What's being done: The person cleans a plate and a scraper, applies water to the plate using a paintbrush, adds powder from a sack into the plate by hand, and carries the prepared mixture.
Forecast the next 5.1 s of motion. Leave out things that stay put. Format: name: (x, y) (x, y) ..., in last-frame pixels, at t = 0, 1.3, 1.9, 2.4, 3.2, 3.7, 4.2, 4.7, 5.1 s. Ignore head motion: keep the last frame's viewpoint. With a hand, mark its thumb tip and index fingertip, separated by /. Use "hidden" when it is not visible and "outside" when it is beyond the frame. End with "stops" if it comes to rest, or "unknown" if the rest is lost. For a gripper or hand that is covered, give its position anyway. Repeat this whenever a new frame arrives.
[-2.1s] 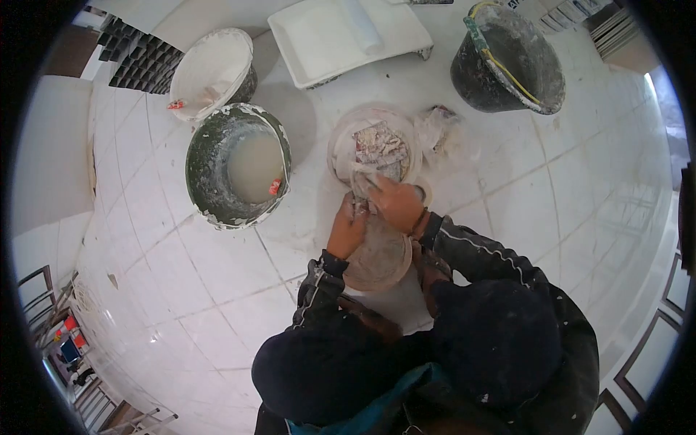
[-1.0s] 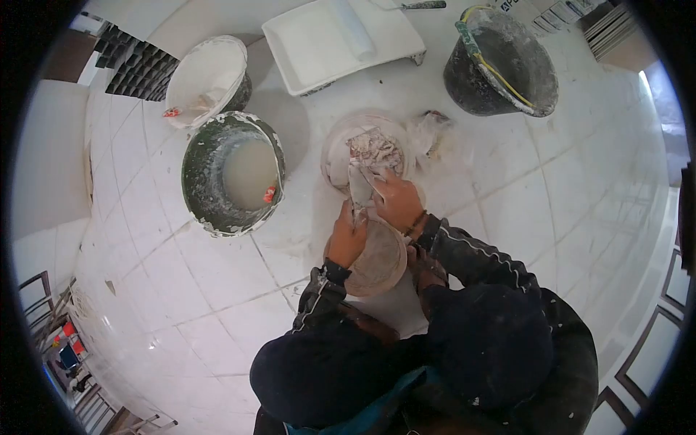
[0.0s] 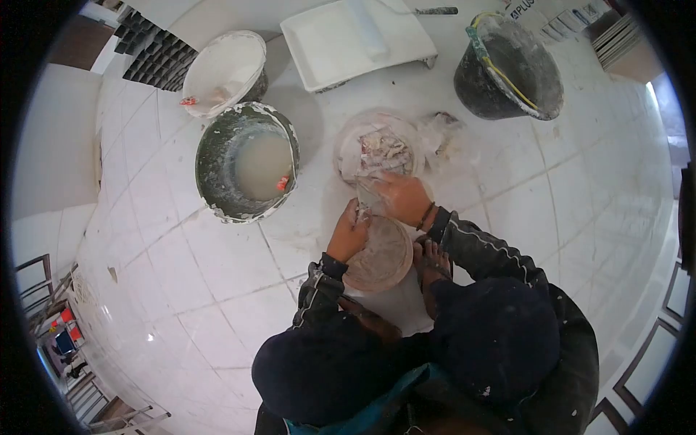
metal scraper with wooden handle: (367, 201) (234, 205) (222, 200) (251, 188) (243, 186) (237, 184) (231, 183) (235, 194) (247, 172)
paintbrush with orange-tipped handle: (283, 184) (283, 184) (273, 176) (248, 158) (235, 172) (245, 166) (239, 176) (252, 144) (253, 198)
left hand: (368, 216)/(368, 204) (235, 223)/(248, 217) (221, 204)/(229, 202) (254, 180)/(258, 183) (250, 186)/(252, 184) (243, 195)/(247, 197) (238, 183)/(243, 181) (242, 211)/(236, 208) (248, 203)/(245, 200)
right hand: (382, 195)/(366, 178) (393, 170)/(386, 151) (272, 190)/(268, 171) (236, 170)/(237, 168) (229, 178)/(229, 175) (236, 174)/(236, 171) (238, 189)/(237, 184) (244, 155)/(249, 150) (255, 210)/(247, 203)

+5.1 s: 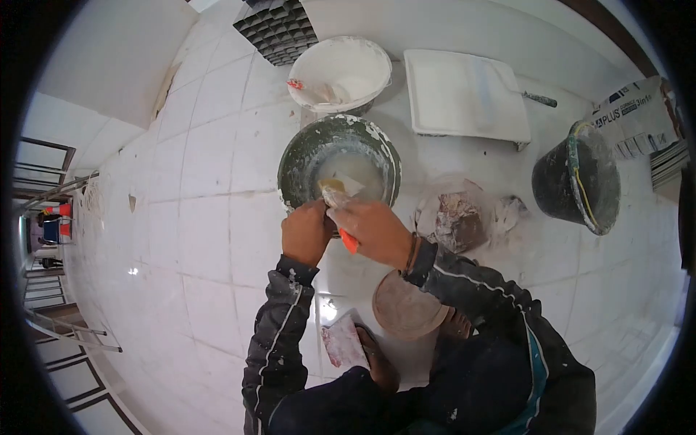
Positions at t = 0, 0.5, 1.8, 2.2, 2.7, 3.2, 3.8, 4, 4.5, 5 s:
round orange plastic plate: (410, 304) (410, 304) (415, 314) (250, 291) (288, 167) (301, 169) (304, 162) (314, 162) (297, 154) (311, 159)
metal scraper with wooden handle: (344, 186) (315, 181) (310, 193) (310, 193) hidden hidden hidden hidden hidden hidden
paintbrush with orange-tipped handle: (340, 213) (348, 184) (356, 218) (347, 188) (294, 137) (310, 117) (327, 114) (304, 146) (287, 157) (332, 121)
left hand: (330, 214)/(326, 210) (310, 183)/(308, 200) (389, 307)/(380, 294) (212, 307)/(222, 288) (235, 159)/(249, 148) (256, 158)/(263, 145) (249, 164)/(259, 147) (268, 162)/(269, 151) (231, 153)/(248, 134) (251, 158)/(261, 145)
right hand: (343, 228)/(337, 218) (353, 188)/(358, 186) (358, 204)/(363, 191) (351, 189)/(362, 183) (320, 151)/(310, 139) (325, 139)/(319, 129) (338, 124)/(337, 120) (325, 152)/(321, 148) (307, 191)/(293, 183) (340, 137)/(333, 127)

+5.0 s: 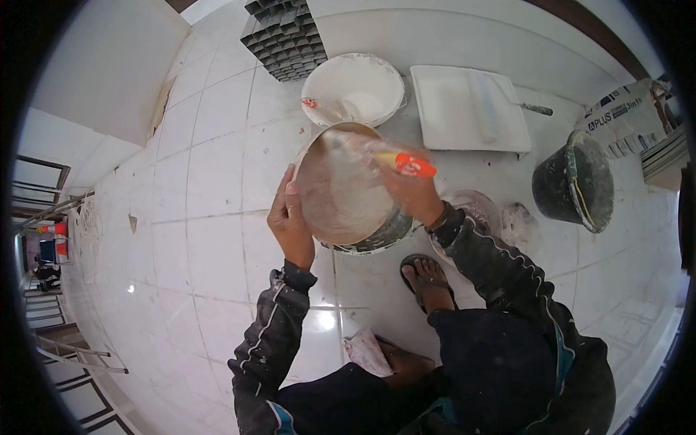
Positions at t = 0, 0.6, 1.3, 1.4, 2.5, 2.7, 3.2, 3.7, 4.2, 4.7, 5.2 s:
round orange plastic plate: (346, 184) (322, 176) (339, 182) (339, 190) (337, 187) (335, 176) (337, 188) (306, 182) (322, 187) (332, 178) (335, 180)
paintbrush with orange-tipped handle: (386, 156) (344, 205) (344, 205) (356, 180) (366, 193) (346, 214) (357, 180) (375, 189) (360, 165) (340, 210) (374, 178)
left hand: (288, 185)/(291, 169) (255, 190)/(266, 168) (281, 188)/(288, 172) (287, 190)/(288, 177) (271, 196)/(281, 175) (269, 183)/(275, 162) (281, 188)/(286, 172) (272, 188)/(261, 174) (278, 185)/(276, 171) (287, 176)/(287, 166) (297, 172)/(296, 160)
right hand: (376, 164)/(369, 154) (343, 223)/(334, 215) (343, 213)/(325, 204) (354, 191)/(341, 181) (359, 201)/(355, 187) (345, 226)/(332, 215) (355, 192)/(345, 181) (374, 195)/(377, 189) (356, 179)/(348, 169) (337, 218)/(330, 212) (382, 186)/(370, 178)

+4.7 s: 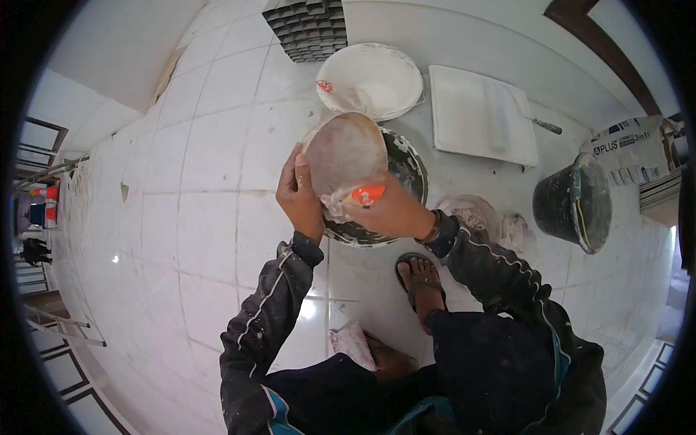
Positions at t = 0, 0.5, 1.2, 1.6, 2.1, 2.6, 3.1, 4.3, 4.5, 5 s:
round orange plastic plate: (345, 165) (348, 167) (347, 155) (343, 157) (369, 175) (353, 172) (349, 162) (355, 171) stops
paintbrush with orange-tipped handle: (352, 199) (386, 170) (365, 166) (378, 179) (380, 186) (387, 157) (371, 204) (399, 142) (372, 194) (376, 162)
left hand: (299, 157)/(298, 146) (310, 153)/(309, 141) (292, 151)/(296, 137) (283, 144)/(289, 130) (318, 151)/(323, 143) (312, 153)/(314, 144) (299, 146)/(304, 138) (311, 153)/(314, 143) (303, 155)/(311, 144) (310, 161)/(315, 146)
right hand: (348, 207)/(341, 199) (394, 180)/(382, 170) (361, 181)/(351, 168) (387, 183)/(375, 175) (382, 194)/(369, 185) (389, 173)/(379, 160) (378, 207)/(363, 195) (392, 153)/(386, 140) (367, 205)/(358, 194) (368, 184)/(360, 168)

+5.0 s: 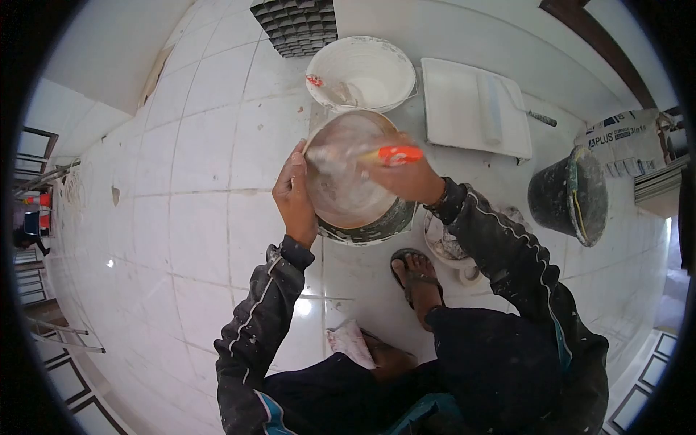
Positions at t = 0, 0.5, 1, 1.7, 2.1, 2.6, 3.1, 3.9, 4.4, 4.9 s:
round orange plastic plate: (352, 169) (336, 168) (337, 166) (326, 169) (322, 167) (337, 173) (333, 176) (344, 176) (348, 178) (354, 181)
paintbrush with orange-tipped handle: (370, 158) (381, 196) (396, 143) (388, 183) (375, 205) (382, 160) (380, 183) (369, 167) (408, 174) (418, 167)
left hand: (300, 158)/(305, 143) (283, 163)/(288, 148) (278, 160)/(288, 147) (282, 164)/(282, 153) (282, 165)/(279, 153) (295, 163)/(292, 151) (282, 168)/(288, 156) (289, 165)/(296, 152) (336, 172)/(324, 152) (321, 161)/(316, 150)
right hand: (361, 181)/(353, 164) (378, 205)/(370, 195) (388, 147)/(381, 135) (389, 189)/(382, 181) (376, 212)/(372, 202) (376, 169)/(370, 158) (379, 190)/(370, 181) (371, 184)/(359, 170) (408, 183)/(394, 175) (412, 178)/(405, 167)

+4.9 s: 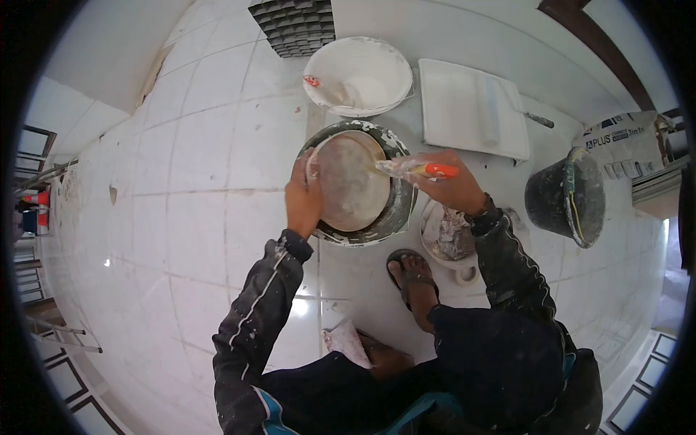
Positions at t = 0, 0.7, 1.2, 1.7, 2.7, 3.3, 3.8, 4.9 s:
round orange plastic plate: (350, 182) (348, 173) (343, 187) (329, 157) (372, 196) (345, 179) (372, 124) (591, 204)
paintbrush with orange-tipped handle: (413, 169) (419, 166) (420, 169) (422, 167) hidden (383, 197) (377, 217) (377, 217)
left hand: (317, 162)/(312, 150) (281, 165)/(296, 152) (284, 161)/(300, 162) (280, 166)/(276, 146) (356, 231)/(351, 219) (321, 205)/(295, 192) (338, 165)/(318, 141) (392, 248)/(386, 235)
right hand: (408, 179)/(401, 168) (414, 177)/(409, 166) (417, 177)/(408, 163) (422, 175)/(413, 158) (379, 218)/(372, 211) (381, 229)/(381, 219) (386, 311)/(385, 291) (605, 214)/(615, 200)

